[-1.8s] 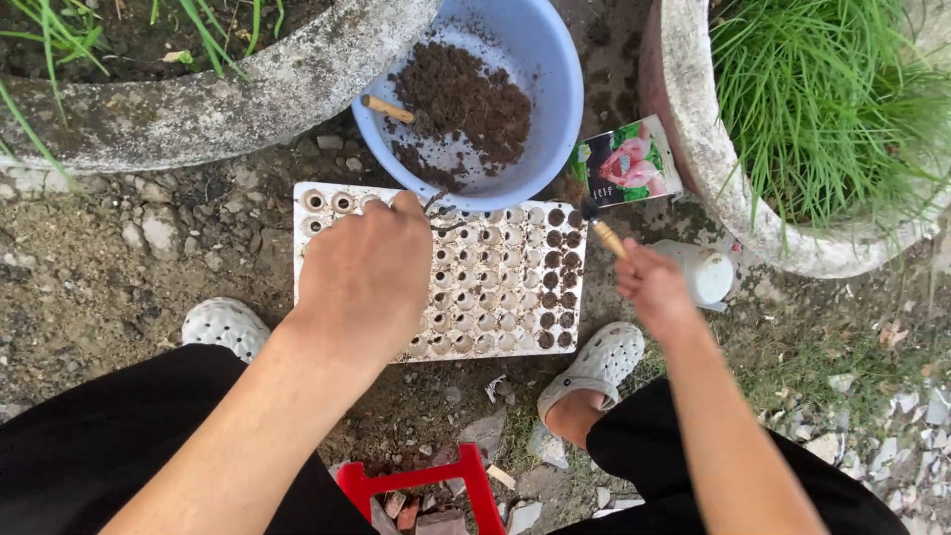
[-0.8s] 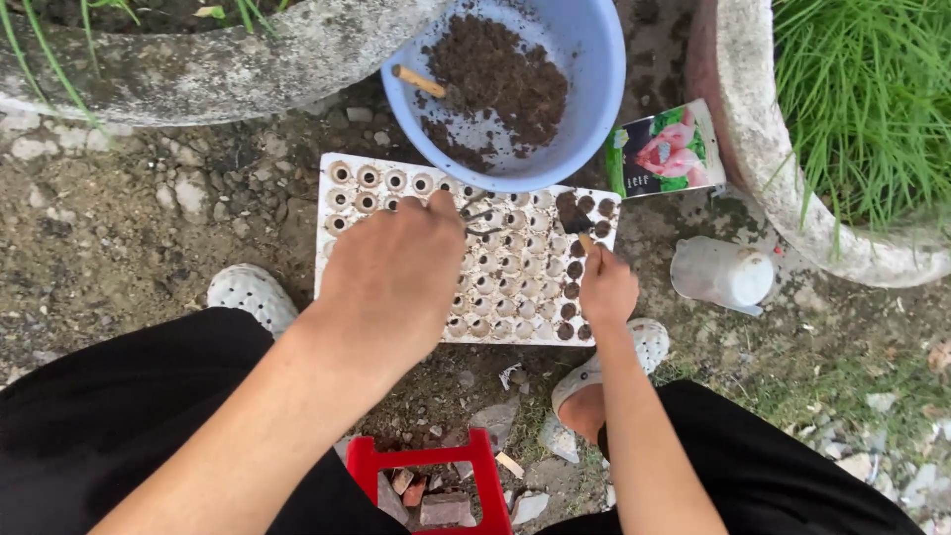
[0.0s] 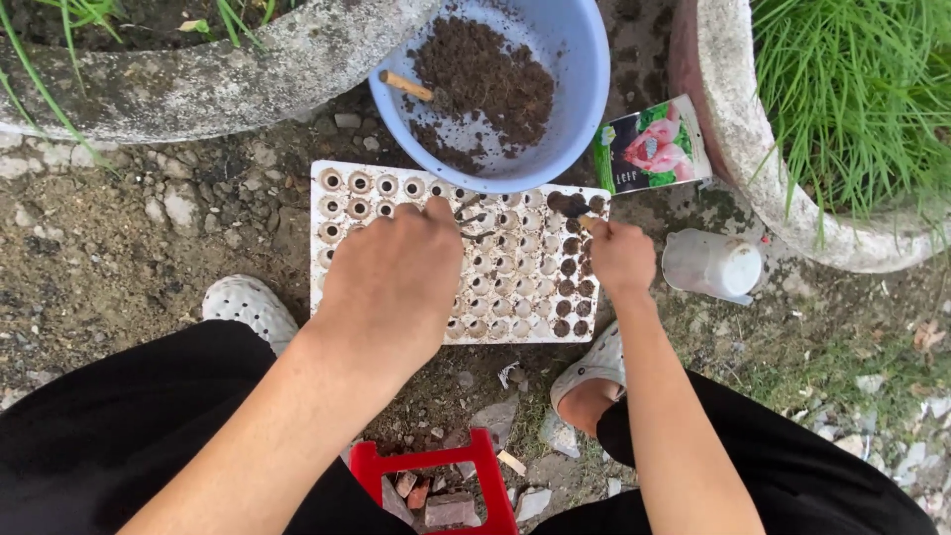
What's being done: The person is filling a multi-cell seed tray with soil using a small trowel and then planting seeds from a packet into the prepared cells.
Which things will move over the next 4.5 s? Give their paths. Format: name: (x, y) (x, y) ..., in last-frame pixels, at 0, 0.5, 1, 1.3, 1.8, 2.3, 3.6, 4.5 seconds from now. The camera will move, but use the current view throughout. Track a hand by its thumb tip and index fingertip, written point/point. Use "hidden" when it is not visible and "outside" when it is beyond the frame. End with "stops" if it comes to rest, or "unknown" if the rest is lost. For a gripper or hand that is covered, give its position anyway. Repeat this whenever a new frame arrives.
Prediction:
small trowel with wooden handle: (582, 220) (587, 212) (589, 203) (589, 205) (601, 207) (612, 194) (506, 153) (592, 244)
mini hand rake with wooden handle: (465, 221) (471, 231) (513, 222) (518, 221) (524, 226) hidden hidden hidden
left hand: (404, 281)/(423, 255) (423, 282)/(431, 252) (469, 247)/(468, 236) (489, 241)/(471, 228) (485, 250)/(489, 220) (491, 365)/(501, 299) (430, 339)/(445, 291) (444, 339)/(447, 322)
right hand: (595, 229)/(593, 245) (595, 208)/(606, 223) (593, 204)/(604, 218) (593, 207)/(601, 216) (605, 202)/(613, 228) (630, 194)/(630, 200) (532, 159)/(521, 164) (597, 250)/(602, 260)

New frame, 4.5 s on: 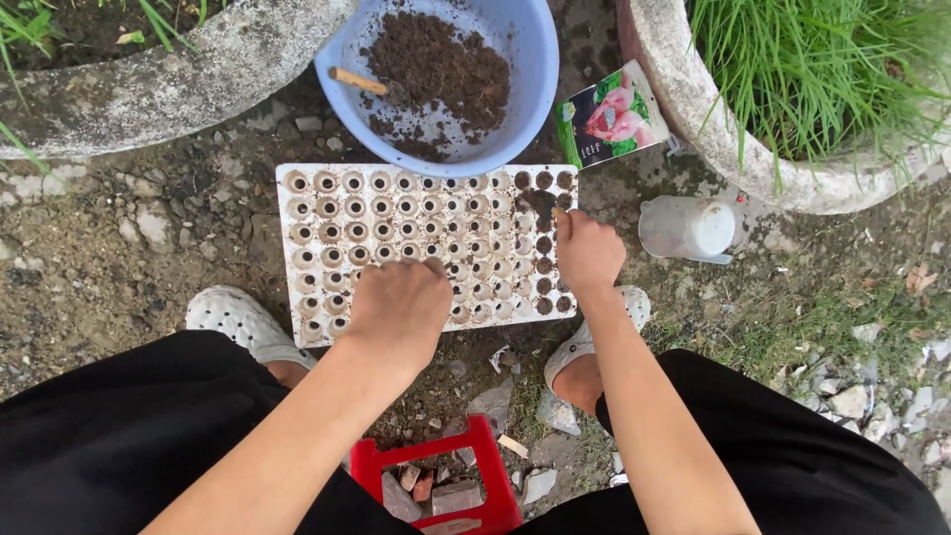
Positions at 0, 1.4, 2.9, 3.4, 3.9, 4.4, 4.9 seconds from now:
small trowel with wooden handle: (556, 213) (540, 194) (539, 179) (544, 173) (544, 186) (549, 188) (538, 197)
white multi-cell seed tray: (431, 251) (431, 251) (431, 251) (431, 251) (422, 268) stops
right hand: (560, 217)/(568, 227) (553, 213)/(551, 195) (556, 176)/(543, 183) (568, 158)/(565, 162) (569, 176)/(568, 180) (559, 179)/(552, 184) (562, 190)/(565, 200)

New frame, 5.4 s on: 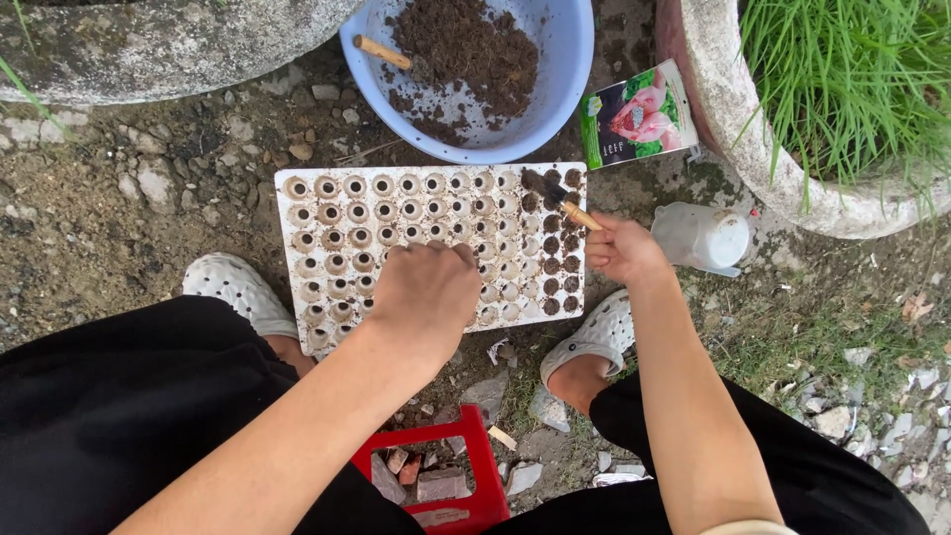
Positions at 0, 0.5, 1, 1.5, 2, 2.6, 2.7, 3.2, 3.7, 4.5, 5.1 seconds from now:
small trowel with wooden handle: (565, 205) (561, 199) (558, 199) (548, 186) (563, 206) (556, 205) (553, 208) (556, 202) (548, 203) (612, 232) (611, 215)
left hand: (429, 309)/(434, 286) (435, 318)/(436, 297) (436, 314)/(434, 295) (439, 313)/(437, 298) (431, 314)/(435, 299) (425, 311)/(428, 296) (422, 316)/(426, 298) (429, 317)/(432, 299) (425, 317)/(433, 295) (518, 262)/(543, 244) (545, 233)/(555, 227)
right hand: (593, 212)/(598, 225) (579, 209)/(571, 208) (587, 209)/(580, 211) (577, 202)/(557, 184) (583, 226)/(579, 209) (567, 214)/(558, 210) (568, 214)/(562, 205) (568, 197)/(576, 212) (548, 202)/(562, 215) (633, 240)/(625, 236) (618, 219)/(624, 235)

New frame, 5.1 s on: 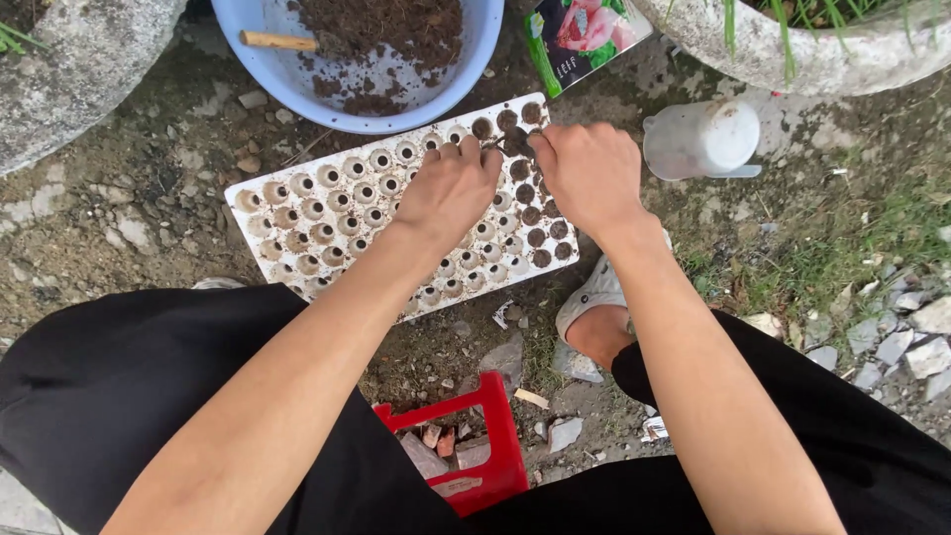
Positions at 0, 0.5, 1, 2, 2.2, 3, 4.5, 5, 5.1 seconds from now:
small trowel with wooden handle: (529, 143) (524, 135) (533, 143) (484, 152) (477, 152) hidden (356, 87) (319, 82) (315, 81)
left hand: (462, 181)/(473, 173) (456, 168)/(460, 168) (452, 179)/(458, 173) (340, 334)/(362, 297) (305, 364)/(315, 320) (249, 430)/(221, 437) (298, 265)/(294, 279) (302, 252)/(297, 269) (305, 254)/(299, 262)
right hand: (536, 145)/(553, 161) (533, 134)/(544, 151) (541, 149)/(544, 165) (487, 154)/(517, 162) (480, 154)/(502, 165) (336, 315)/(354, 315) (384, 79)/(383, 86) (338, 85)/(342, 88) (336, 84)/(338, 94)

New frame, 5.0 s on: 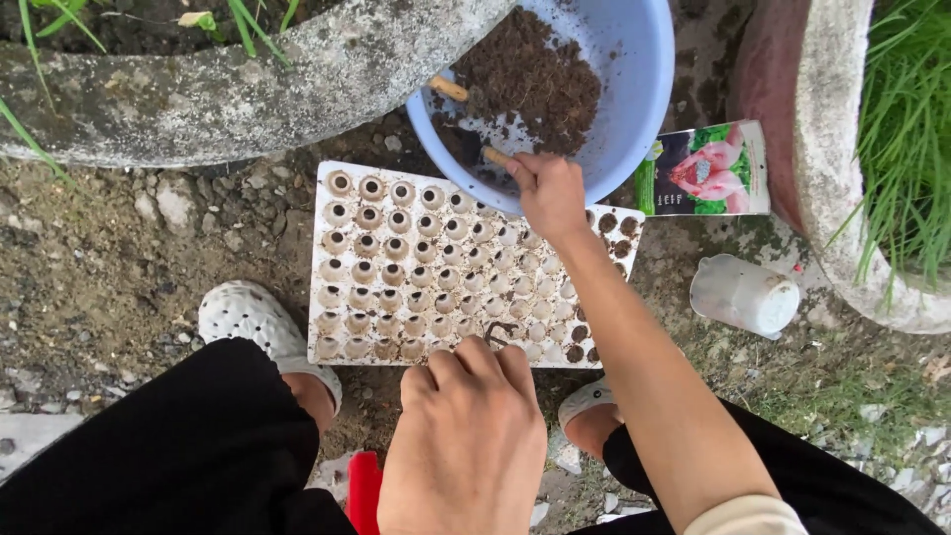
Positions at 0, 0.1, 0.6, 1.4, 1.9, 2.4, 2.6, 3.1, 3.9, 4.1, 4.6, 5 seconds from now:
small trowel with wooden handle: (486, 152) (488, 153) (514, 162) (608, 300) (613, 311) (607, 295) (600, 286) (553, 172) (508, 165) (508, 168) (482, 168) (484, 166)
left hand: (508, 385)/(485, 393) (514, 391)/(488, 386) (474, 448)/(463, 368) (464, 521)/(482, 431) (433, 533)/(461, 440) outside/(463, 426) (453, 530)/(467, 436) (488, 469)/(480, 411) (511, 397)/(486, 388) (503, 405)/(484, 387) (484, 457)/(475, 397) (474, 492)/(482, 396)
right hand: (507, 164)/(503, 163) (511, 167)/(503, 173) (549, 172)/(546, 204) (627, 328)/(616, 330) (622, 344)/(619, 337) (629, 294)/(624, 303) (611, 283)/(610, 294) (575, 184)/(577, 172) (537, 183)/(523, 168) (533, 184)/(526, 179) (505, 177)/(512, 210) (511, 180)/(508, 204)

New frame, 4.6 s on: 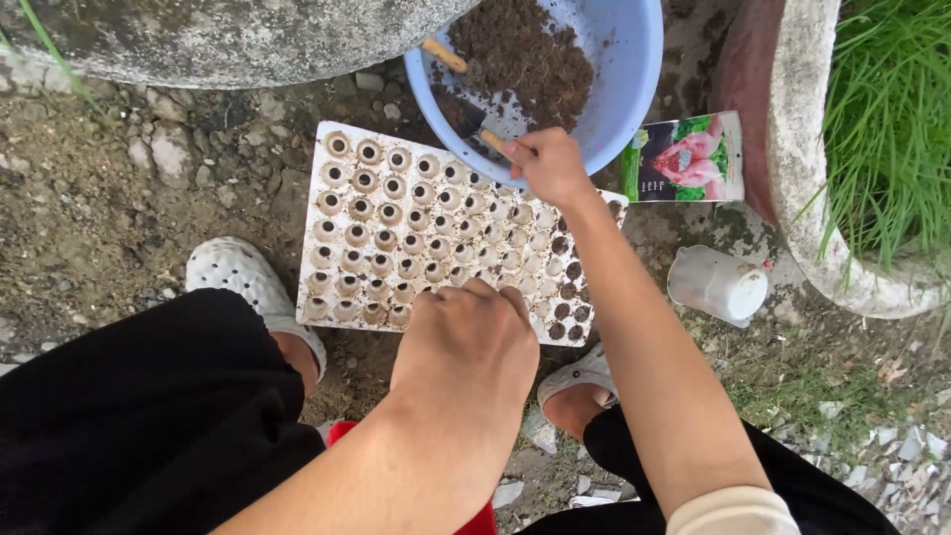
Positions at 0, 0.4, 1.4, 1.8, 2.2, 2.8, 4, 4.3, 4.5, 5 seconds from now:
small trowel with wooden handle: (483, 134) (485, 128) (577, 308) (585, 315) (576, 309) (584, 313) (583, 126) (523, 148) (540, 120) (529, 135)
left hand: (480, 375)/(473, 322) (470, 405)/(480, 319) (467, 401)/(481, 402) (466, 406)/(474, 414) (474, 409)/(480, 411) (459, 403)/(471, 404) (507, 451)/(493, 447) (525, 390)/(506, 378) (508, 386)/(484, 361) (543, 373)/(470, 347)
right hand: (504, 144)/(509, 175) (510, 143)/(506, 166) (575, 335)/(577, 331) (589, 336)/(597, 332) (567, 332)/(579, 324) (594, 327)/(597, 322) (594, 126)/(592, 125) (530, 147)/(523, 145) (550, 119)/(546, 114) (557, 136)/(540, 130)

